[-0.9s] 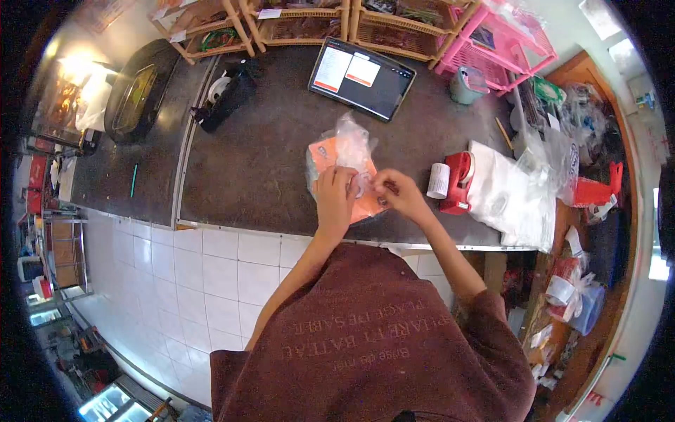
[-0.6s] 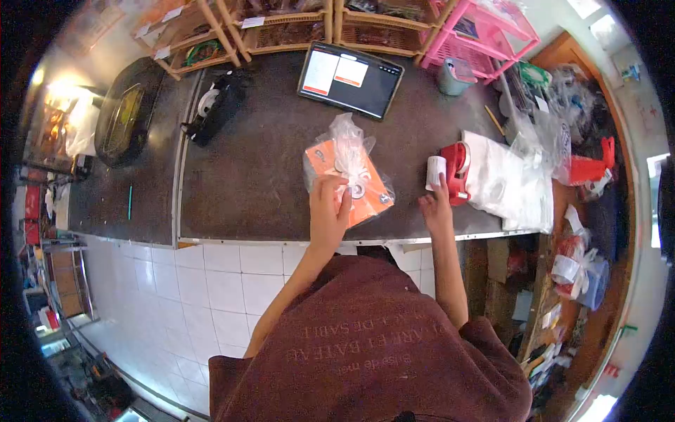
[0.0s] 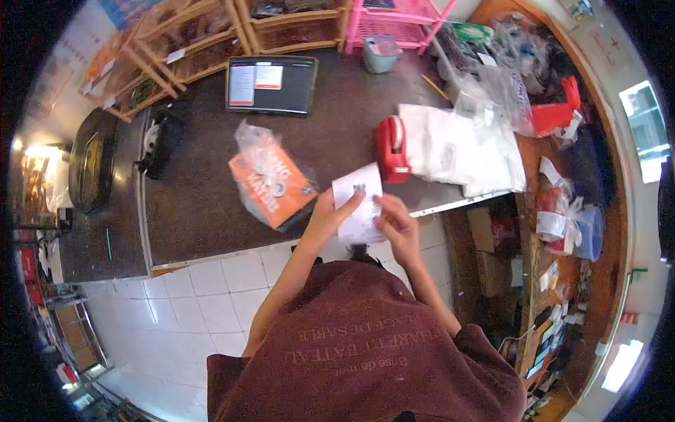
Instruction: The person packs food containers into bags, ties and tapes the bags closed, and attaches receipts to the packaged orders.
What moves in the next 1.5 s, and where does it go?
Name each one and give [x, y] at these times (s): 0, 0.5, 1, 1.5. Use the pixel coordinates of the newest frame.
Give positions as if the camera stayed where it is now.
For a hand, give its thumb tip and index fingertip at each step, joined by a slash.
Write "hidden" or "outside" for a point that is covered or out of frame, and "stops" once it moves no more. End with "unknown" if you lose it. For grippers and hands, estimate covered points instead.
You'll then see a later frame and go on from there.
white paper receipt: [359, 205] [422, 244] [401, 216] [410, 223]
left hand: [355, 192]/[360, 192] [398, 215]/[378, 186] [397, 199]/[390, 190] [401, 224]/[399, 217]
right hand: [377, 223]/[377, 201] [422, 243]/[416, 233] [404, 156]/[409, 159] [406, 246]/[408, 255]

